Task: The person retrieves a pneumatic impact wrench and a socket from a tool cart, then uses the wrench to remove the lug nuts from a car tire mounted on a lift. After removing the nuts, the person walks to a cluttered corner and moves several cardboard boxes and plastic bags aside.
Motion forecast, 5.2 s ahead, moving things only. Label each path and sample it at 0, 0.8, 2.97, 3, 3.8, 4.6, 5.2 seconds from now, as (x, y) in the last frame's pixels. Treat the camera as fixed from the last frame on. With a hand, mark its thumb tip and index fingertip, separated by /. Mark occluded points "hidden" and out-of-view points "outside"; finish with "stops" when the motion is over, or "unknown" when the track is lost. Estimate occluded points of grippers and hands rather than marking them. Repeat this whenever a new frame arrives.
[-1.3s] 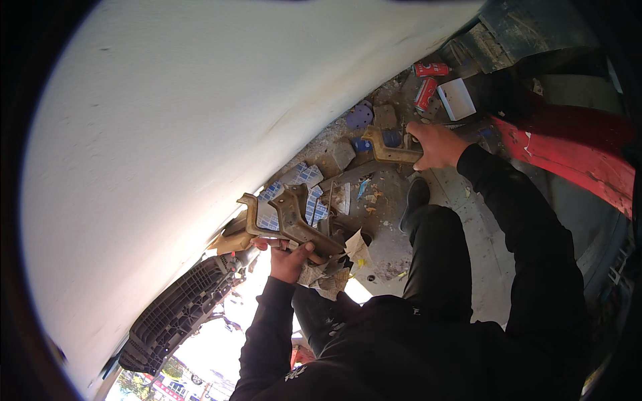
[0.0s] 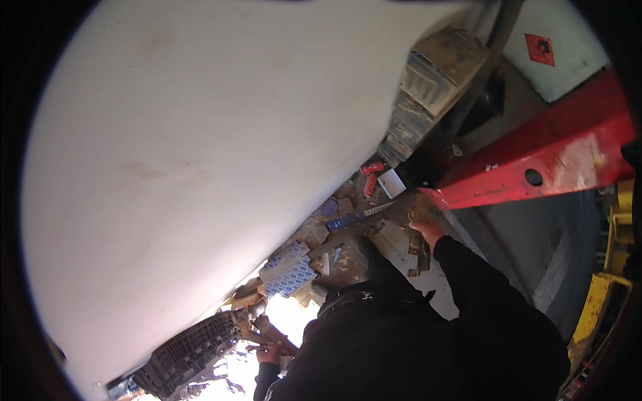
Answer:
bunch of rusty metal brackets with crumpled paper: (267, 334) (301, 397) outside outside outside outside hidden
single rusty metal bracket: (420, 210) (336, 212) (206, 388) (204, 391) outside outside outside
left hand: (280, 342)/(276, 340) (304, 393)/(305, 393) outside outside outside outside outside
right hand: (412, 226)/(415, 223) (357, 226)/(349, 212) (210, 393)/(203, 382) (208, 395)/(200, 385) outside outside outside

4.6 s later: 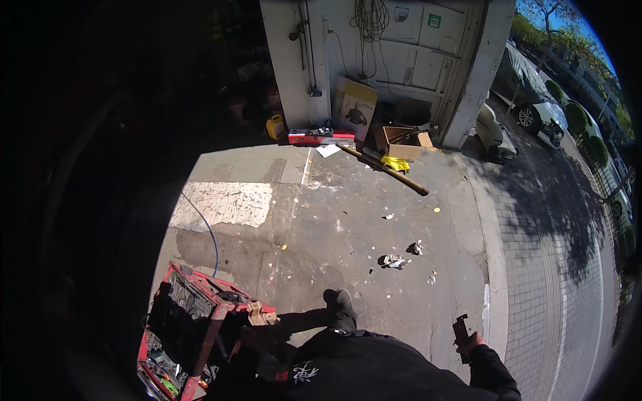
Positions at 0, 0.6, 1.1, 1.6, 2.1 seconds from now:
bunch of rusty metal brackets with crumpled paper: (261, 317) hidden hidden (269, 134) (318, 95)
single rusty metal bracket: (462, 336) (411, 244) (376, 151) (401, 123) hidden
left hand: (271, 338)/(268, 336) (277, 241)/(273, 243) (278, 177)/(274, 179) (276, 144)/(271, 146) (323, 99)/(319, 102)
right hand: (455, 353)/(469, 344) (412, 255)/(422, 251) (381, 158)/(388, 151) (408, 124)/(410, 118) (403, 96)/(403, 95)

